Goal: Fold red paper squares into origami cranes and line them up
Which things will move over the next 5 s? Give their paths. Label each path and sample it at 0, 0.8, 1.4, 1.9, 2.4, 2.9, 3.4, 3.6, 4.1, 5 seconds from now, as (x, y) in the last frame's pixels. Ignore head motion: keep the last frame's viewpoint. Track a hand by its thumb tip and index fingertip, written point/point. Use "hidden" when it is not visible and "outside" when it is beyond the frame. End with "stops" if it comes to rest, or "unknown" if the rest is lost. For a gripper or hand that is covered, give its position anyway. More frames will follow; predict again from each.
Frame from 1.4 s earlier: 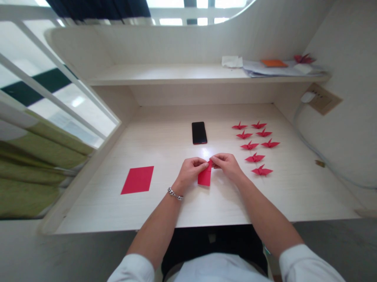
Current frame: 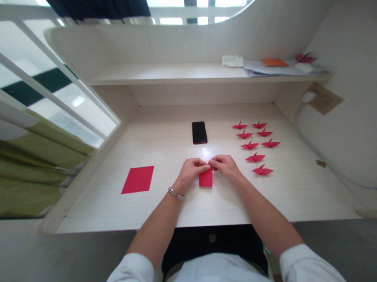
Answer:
partly folded red origami paper: (206, 177) (208, 175) (206, 172) (205, 174) (205, 173) (206, 173) (206, 167) (205, 168) (198, 166) (206, 156)
left hand: (211, 167)/(208, 168) (212, 167)/(209, 166) (210, 163)/(209, 166) (209, 165)/(208, 167) (208, 164)/(208, 166) (208, 164)/(207, 168) (207, 161)/(207, 163) (206, 164)/(207, 166) (198, 161)/(198, 163) (205, 160)/(204, 157)
right hand: (210, 162)/(209, 165) (211, 161)/(212, 163) (212, 156)/(213, 161) (211, 160)/(212, 162) (212, 160)/(213, 161) (211, 162)/(211, 165) (212, 158)/(213, 161) (210, 165)/(209, 165) (221, 161)/(220, 163) (216, 156)/(218, 159)

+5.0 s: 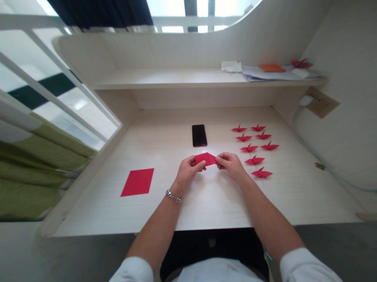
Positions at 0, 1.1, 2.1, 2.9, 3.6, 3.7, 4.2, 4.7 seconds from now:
partly folded red origami paper: (206, 159) (208, 170) (205, 173) stops
right hand: (216, 158)/(218, 161) (211, 168)/(210, 168) (211, 170)/(207, 166) (208, 171)/(206, 167) (207, 169)/(205, 166) stops

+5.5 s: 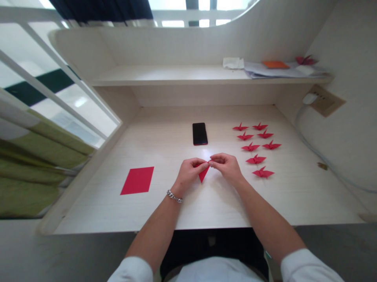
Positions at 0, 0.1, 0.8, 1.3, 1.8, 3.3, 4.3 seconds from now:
partly folded red origami paper: (203, 173) (203, 173) (202, 173) (202, 174) (203, 172) (205, 170) (201, 164)
left hand: (208, 165)/(208, 165) (208, 165)/(208, 165) (207, 164)/(207, 167) (208, 166)/(207, 167) (207, 165)/(206, 167) (207, 163)/(207, 167) (201, 158)/(201, 160)
right hand: (209, 164)/(210, 159) (209, 164)/(211, 159) (214, 159)/(212, 157) (211, 162)/(212, 160) (210, 164)/(210, 165) (209, 166)/(209, 168) (210, 164)/(210, 165)

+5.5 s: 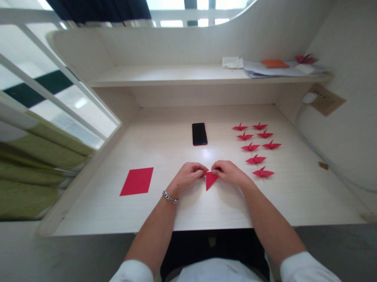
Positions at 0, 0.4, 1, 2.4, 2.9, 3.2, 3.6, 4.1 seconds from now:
partly folded red origami paper: (210, 179) (204, 172) (210, 168) (210, 161) (208, 162) (211, 163) (209, 166) (207, 165)
left hand: (204, 174)/(210, 173) (204, 166)/(203, 163) (209, 168)/(205, 162) (212, 170)/(206, 161) (203, 159)/(206, 159) stops
right hand: (214, 172)/(212, 174) (216, 167)/(216, 170) (211, 160)/(212, 162) (211, 165)/(208, 162) (212, 163)/(206, 161) (213, 163)/(208, 158) (212, 163)/(209, 158) (211, 159)/(210, 156)

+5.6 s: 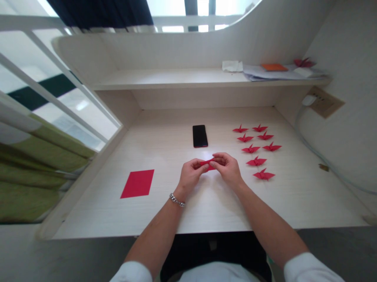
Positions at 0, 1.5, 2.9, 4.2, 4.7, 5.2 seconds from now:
right hand: (211, 163)/(213, 156) (210, 161)/(211, 159) (213, 159)/(214, 158) (209, 161)/(210, 164) (210, 162)/(211, 163) (212, 160)/(213, 162)

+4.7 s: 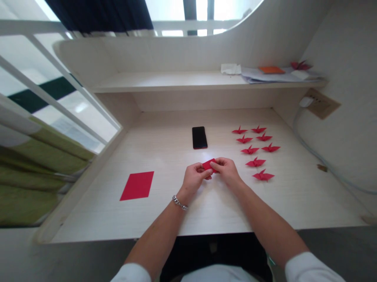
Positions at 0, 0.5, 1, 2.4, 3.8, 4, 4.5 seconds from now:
partly folded red origami paper: (209, 164) (211, 168) (212, 168) (209, 170) (211, 168) (210, 170) (209, 172)
left hand: (215, 171)/(211, 170) (211, 166)/(208, 170) (210, 166)/(209, 169) (208, 165)/(206, 165) (200, 160)/(201, 160) (206, 166)/(205, 164) (207, 170)/(206, 166)

